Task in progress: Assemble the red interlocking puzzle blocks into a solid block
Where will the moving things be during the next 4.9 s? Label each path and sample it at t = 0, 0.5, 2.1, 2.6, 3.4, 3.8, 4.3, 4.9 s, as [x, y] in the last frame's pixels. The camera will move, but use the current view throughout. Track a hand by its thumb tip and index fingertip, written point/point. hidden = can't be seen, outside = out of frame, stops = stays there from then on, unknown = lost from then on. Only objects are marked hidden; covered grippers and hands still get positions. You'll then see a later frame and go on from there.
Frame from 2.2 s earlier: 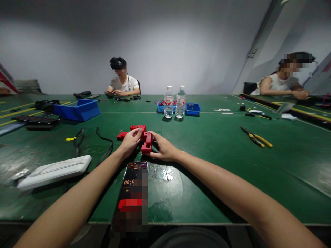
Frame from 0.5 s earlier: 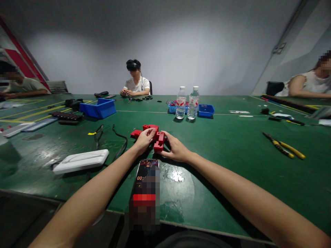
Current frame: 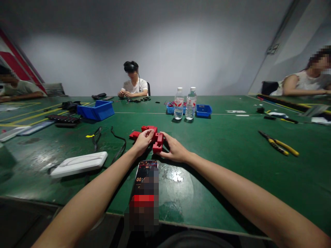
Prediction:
red notched puzzle base block: [158, 143] [158, 143] [171, 140] [172, 142] [171, 143] [173, 143] [173, 143] [171, 139]
flat red puzzle insert: [154, 134] [154, 133] hidden [167, 131] [174, 131] [181, 128] [185, 131] [183, 134]
right hand: [158, 154]/[158, 133] [159, 154]/[158, 133] [172, 151]/[170, 130] [177, 135]/[176, 128] [172, 130]/[173, 129] [180, 125]/[182, 127] [186, 125]/[184, 129] [180, 134]/[183, 131]

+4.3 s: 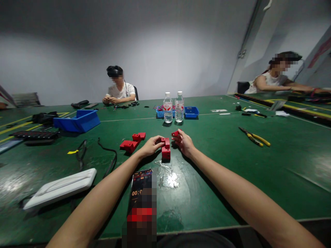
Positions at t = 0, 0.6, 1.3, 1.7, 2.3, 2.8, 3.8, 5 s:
red notched puzzle base block: [166, 149] [163, 145] [162, 143] [162, 143] [163, 144] [159, 143] [163, 140] [163, 139]
left hand: [166, 143]/[167, 141] [160, 139]/[160, 139] [160, 139]/[160, 137] [160, 139]/[160, 136] [159, 139]/[160, 136] [159, 138]/[157, 135] [161, 136]/[159, 133] [163, 139]/[161, 132]
right hand: [177, 129]/[176, 133] [172, 139]/[175, 136] [174, 136]/[176, 137] [175, 138]/[178, 135] [171, 141]/[173, 137] [174, 135]/[174, 136] stops

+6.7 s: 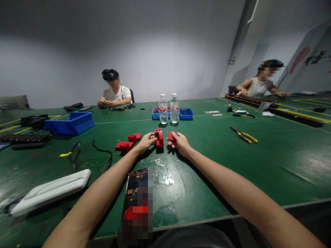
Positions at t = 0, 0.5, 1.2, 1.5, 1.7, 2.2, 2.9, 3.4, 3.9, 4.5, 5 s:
flat red puzzle insert: [171, 137] [173, 135] [175, 135] [171, 133] [169, 135] [166, 137] [166, 137] [166, 137] [164, 137] stops
right hand: [172, 133]/[171, 135] [169, 133]/[171, 134] [177, 128]/[175, 133] [169, 132]/[171, 131] [166, 134]/[168, 131] [165, 141]/[164, 132] [164, 137]/[166, 132] [163, 137]/[164, 133] [162, 139]/[162, 126] [160, 142]/[166, 128] [160, 141]/[159, 137]

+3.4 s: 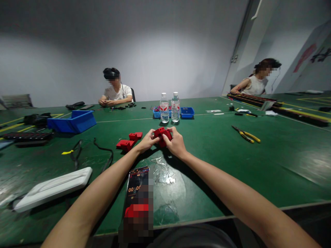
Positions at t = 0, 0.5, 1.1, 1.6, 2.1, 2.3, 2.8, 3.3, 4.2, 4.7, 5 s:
red notched puzzle base block: [161, 136] [161, 136] [161, 136] [162, 137] [164, 138] [164, 138] [163, 137] [167, 133] [216, 126] [218, 128] [218, 128]
flat red puzzle insert: [167, 136] [165, 136] [164, 136] [163, 136] [164, 136] [164, 136] [164, 136] [168, 131] [217, 124] stops
left hand: [162, 138]/[158, 135] [161, 137]/[158, 133] [161, 135]/[160, 131] [162, 136]/[164, 132] [162, 136]/[165, 133] [163, 136]/[165, 134] [162, 135]/[163, 135] [162, 136]/[163, 134] [165, 140]/[164, 140] stops
right hand: [164, 136]/[165, 132] [163, 138]/[163, 125] [161, 141]/[167, 127] [161, 140]/[160, 136] [162, 139]/[162, 140] [161, 139]/[161, 141] [160, 145]/[160, 140] [166, 141]/[168, 136] [213, 127]/[220, 127] [201, 126]/[205, 119] [170, 147]/[165, 144]

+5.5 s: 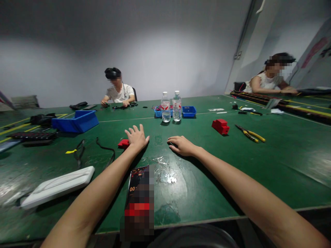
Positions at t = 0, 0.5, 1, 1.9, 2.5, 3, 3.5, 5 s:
red notched puzzle base block: [127, 143] [130, 141] [156, 137] [168, 142] [167, 143] [161, 139] stops
flat red puzzle insert: [141, 134] [141, 134] [142, 135] [143, 135] [163, 141] [169, 141] [172, 138] [174, 136]
left hand: [150, 136]/[141, 126] [144, 137]/[140, 132] [159, 129]/[151, 131] [146, 138]/[143, 135] [164, 147]/[169, 139] [161, 136]/[163, 136] [162, 139]/[161, 134] [163, 139]/[161, 134]
right hand: [170, 147]/[166, 143] [170, 147]/[167, 144] [163, 143]/[160, 140] [165, 139]/[165, 143] [164, 142]/[162, 142] [168, 141]/[165, 145] [170, 140]/[170, 138] [170, 136]/[170, 134]

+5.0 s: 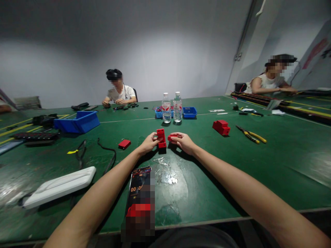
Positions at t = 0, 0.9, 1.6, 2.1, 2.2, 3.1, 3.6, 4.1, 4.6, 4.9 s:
right hand: [170, 137]/[171, 135] [171, 140]/[174, 136] [173, 143]/[174, 137] [172, 136]/[173, 134] [172, 135]/[173, 132] [182, 127]/[172, 137] [176, 128]/[171, 136] [174, 130]/[173, 135] [172, 132]/[172, 132] [171, 135]/[169, 132]

